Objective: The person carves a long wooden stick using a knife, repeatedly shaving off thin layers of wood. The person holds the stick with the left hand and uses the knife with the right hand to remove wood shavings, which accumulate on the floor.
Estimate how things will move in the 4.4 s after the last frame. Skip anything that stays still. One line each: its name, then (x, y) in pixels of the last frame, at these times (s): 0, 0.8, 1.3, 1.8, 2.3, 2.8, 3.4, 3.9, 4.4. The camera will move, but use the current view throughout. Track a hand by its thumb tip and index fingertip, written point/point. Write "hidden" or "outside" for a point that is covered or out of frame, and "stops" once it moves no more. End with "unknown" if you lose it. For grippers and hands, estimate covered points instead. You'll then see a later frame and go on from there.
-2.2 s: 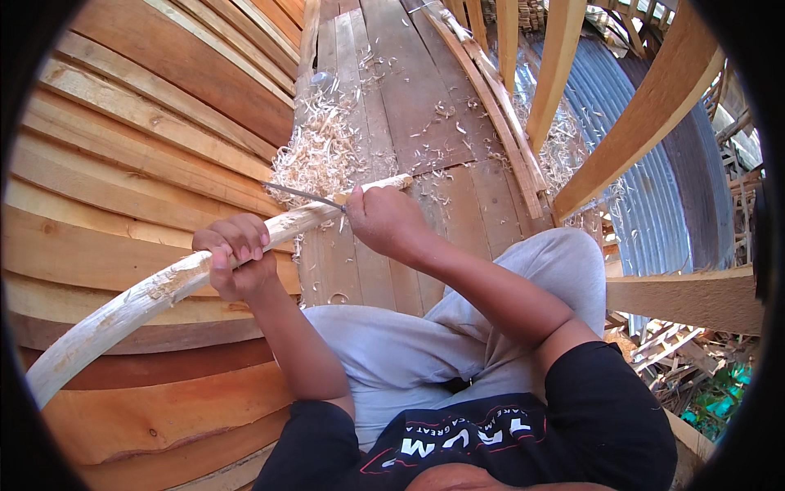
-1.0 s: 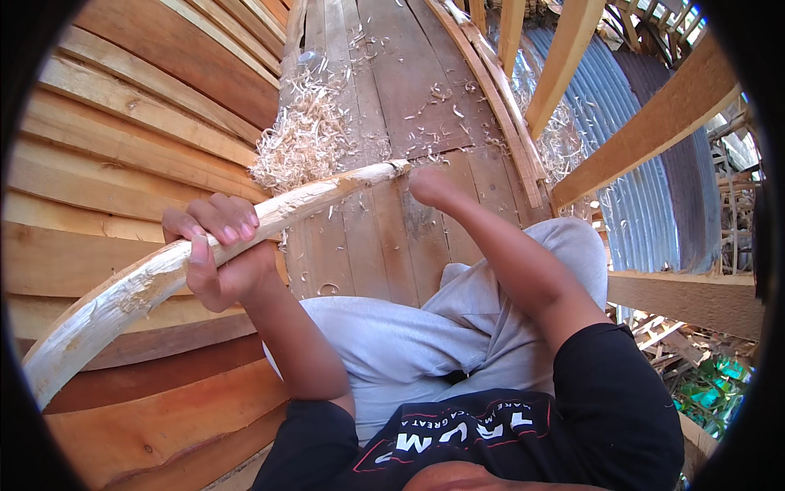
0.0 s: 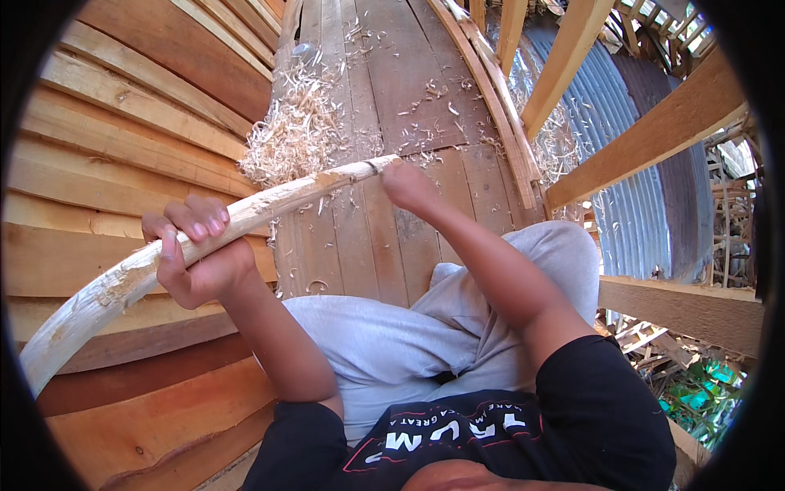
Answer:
long pale wooden stick: (193, 249) (236, 217) (236, 216) (236, 218) (234, 216) (221, 216) (229, 224) (187, 238) (182, 230)
steel carving knife: (372, 166) (373, 162) (374, 166) (374, 166) (376, 166) (373, 163) (343, 175) (358, 169) (377, 159)
left hand: (166, 241)/(173, 235) (176, 263)/(174, 239) (174, 264)/(173, 240) (176, 264)/(173, 242) (176, 261)/(171, 239) (174, 206)/(176, 209) (202, 196)/(200, 212) (210, 193)/(202, 204) (205, 189)/(196, 202)
right hand: (383, 168)/(391, 183) (395, 163)/(402, 180) (392, 167)/(397, 180) (393, 166)/(398, 179) (393, 163)/(400, 176) (392, 160)/(398, 175) (376, 169)/(382, 185) (386, 161)/(392, 182) (399, 160)/(407, 178)

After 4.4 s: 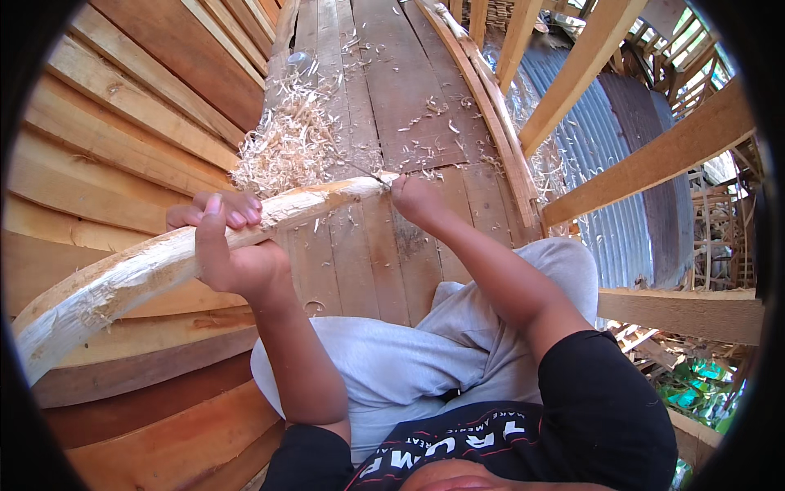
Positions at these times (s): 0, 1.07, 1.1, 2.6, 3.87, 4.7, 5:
long pale wooden stick: (184, 252) (230, 239) (231, 239) (194, 249) (187, 253) (194, 257) (180, 254)
steel carving knife: (375, 177) (374, 170) (374, 170) (386, 177) (357, 186) (353, 191) (370, 183)
left hand: (211, 204)/(200, 220) (203, 208)/(193, 219) (203, 208)/(193, 219) (230, 214)/(220, 227) (216, 208)/(204, 222) (221, 208)/(211, 220) (204, 206)/(201, 219)
right hand: (399, 178)/(405, 197) (381, 180)/(399, 202) (381, 180)/(400, 202) (394, 181)/(399, 207) (379, 177)/(383, 196) (382, 182)/(386, 199) (386, 183)/(390, 199)

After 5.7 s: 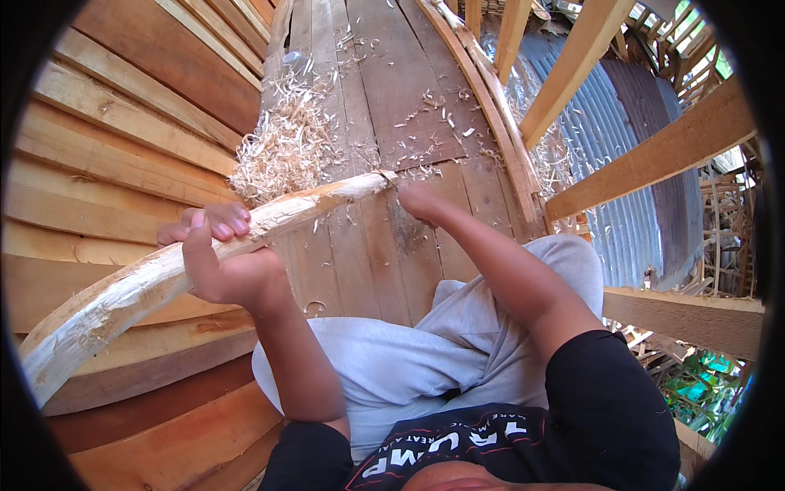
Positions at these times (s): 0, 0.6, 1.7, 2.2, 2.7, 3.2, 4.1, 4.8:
steel carving knife: (384, 177) (316, 197) (360, 184) (329, 199) (359, 181) (359, 181) (341, 188) (360, 181)
left hand: (194, 219)/(191, 229) (183, 228)/(187, 242) (215, 218)/(197, 232) (215, 237)/(194, 241) (212, 225)/(195, 231) stops
right hand: (398, 181)/(404, 200) (351, 183)/(364, 207) (380, 185)/(387, 197) (365, 185)/(375, 206) (373, 180)/(379, 198) stops

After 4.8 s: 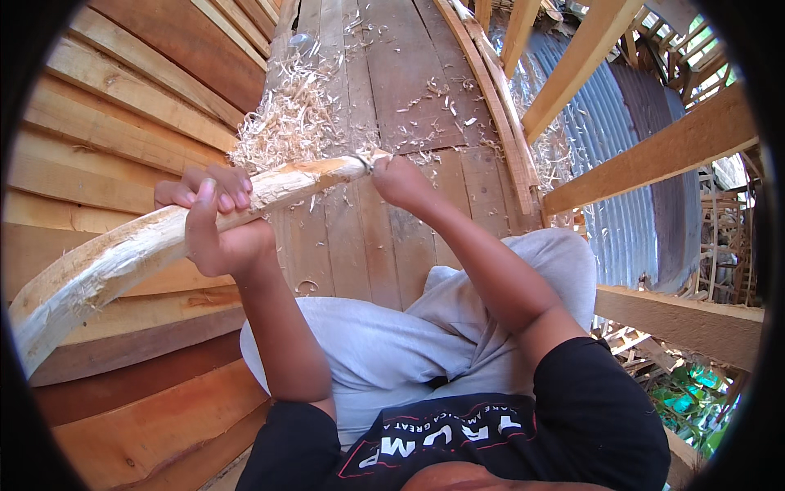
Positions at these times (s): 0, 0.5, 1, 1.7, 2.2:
steel carving knife: (362, 161) (372, 156) stops
right hand: (379, 161)/(383, 176) (383, 160)/(387, 174) (391, 161)/(396, 173) (396, 171)/(399, 173) (397, 154)/(403, 168)

